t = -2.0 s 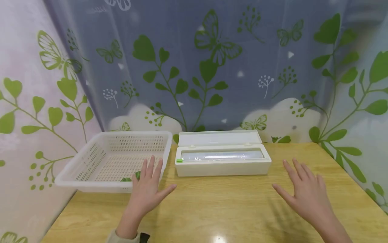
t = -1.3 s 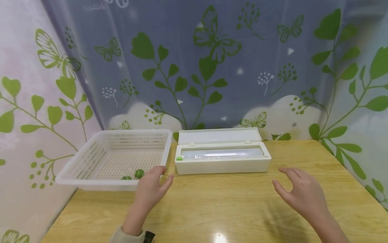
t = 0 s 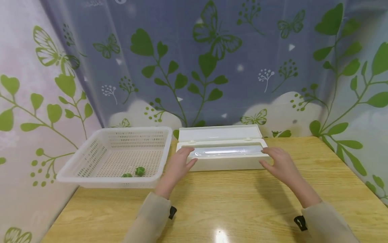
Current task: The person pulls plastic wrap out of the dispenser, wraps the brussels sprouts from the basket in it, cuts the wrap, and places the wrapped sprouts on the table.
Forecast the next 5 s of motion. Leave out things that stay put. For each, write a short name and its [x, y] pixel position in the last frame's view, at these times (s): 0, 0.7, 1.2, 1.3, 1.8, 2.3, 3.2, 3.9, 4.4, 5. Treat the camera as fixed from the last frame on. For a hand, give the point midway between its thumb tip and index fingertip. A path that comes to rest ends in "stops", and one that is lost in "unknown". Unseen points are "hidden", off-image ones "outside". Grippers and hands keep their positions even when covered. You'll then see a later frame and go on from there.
left hand: [196, 152] [196, 156] [196, 155] [196, 154] [195, 151] [192, 151] [190, 147] stops
right hand: [257, 155] [250, 155] [250, 153] [250, 152] [250, 151] [250, 150] [250, 148] [239, 149] [245, 148] [250, 144]

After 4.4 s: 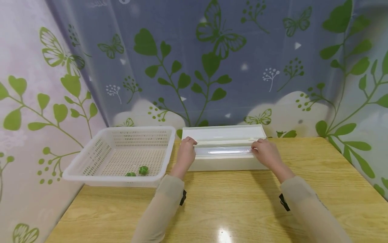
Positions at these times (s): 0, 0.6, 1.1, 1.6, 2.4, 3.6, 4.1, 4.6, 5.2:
clear plastic wrap: [225, 150] [226, 148] [226, 147] [226, 146] [227, 143] [228, 141] stops
left hand: [194, 145] [193, 144] [193, 143] [193, 141] [192, 137] [190, 135] [190, 135] stops
right hand: [249, 148] [254, 144] [255, 141] [257, 139] [262, 135] [268, 132] [270, 131] [273, 129] [277, 126]

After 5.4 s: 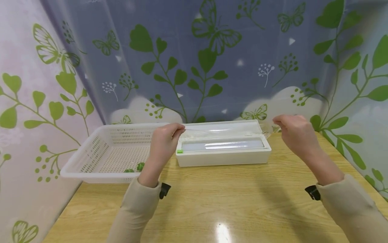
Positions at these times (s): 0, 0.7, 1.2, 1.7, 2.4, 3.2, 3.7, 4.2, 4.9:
clear plastic wrap: [227, 135] [227, 136] [228, 136] [229, 137] [230, 148] [230, 172] [226, 180] [224, 183] [227, 184]
left hand: [186, 128] [185, 129] [185, 131] [185, 132] [183, 153] [200, 194] [188, 209] stops
right hand: [273, 120] [277, 121] [279, 123] [282, 123] [283, 144] [272, 179] [267, 205] [267, 210] [266, 212]

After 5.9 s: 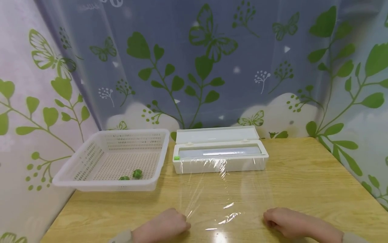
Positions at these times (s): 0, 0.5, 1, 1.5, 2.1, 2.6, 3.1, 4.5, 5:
left hand: [182, 226] [185, 233] [180, 229] [185, 223] [185, 224] [184, 223] [184, 224] [181, 203] [176, 183]

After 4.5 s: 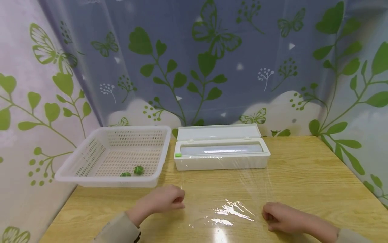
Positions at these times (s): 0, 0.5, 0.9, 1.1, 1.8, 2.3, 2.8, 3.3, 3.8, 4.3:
left hand: [182, 200] [178, 180] [160, 163] [151, 161] [143, 155] [144, 156] [145, 164] [145, 167] [143, 169] [142, 172]

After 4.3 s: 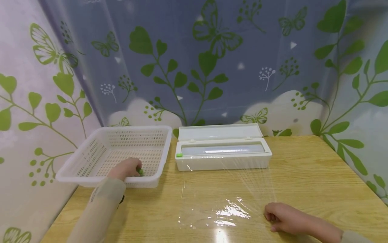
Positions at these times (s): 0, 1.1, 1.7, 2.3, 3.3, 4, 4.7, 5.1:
clear plastic wrap: [226, 192] [226, 192] [226, 192] [230, 187] [228, 188] [228, 186] [225, 183] [225, 184]
green brussels sprout: [140, 172] [151, 150] [205, 175] [226, 203] [224, 203] stops
left hand: [143, 172] [155, 151] [205, 174] [224, 201] [223, 199] [222, 198] [207, 213] [204, 209]
right hand: [265, 219] [264, 219] [265, 219] [264, 219] [266, 222] [264, 216] [262, 200] [262, 196]

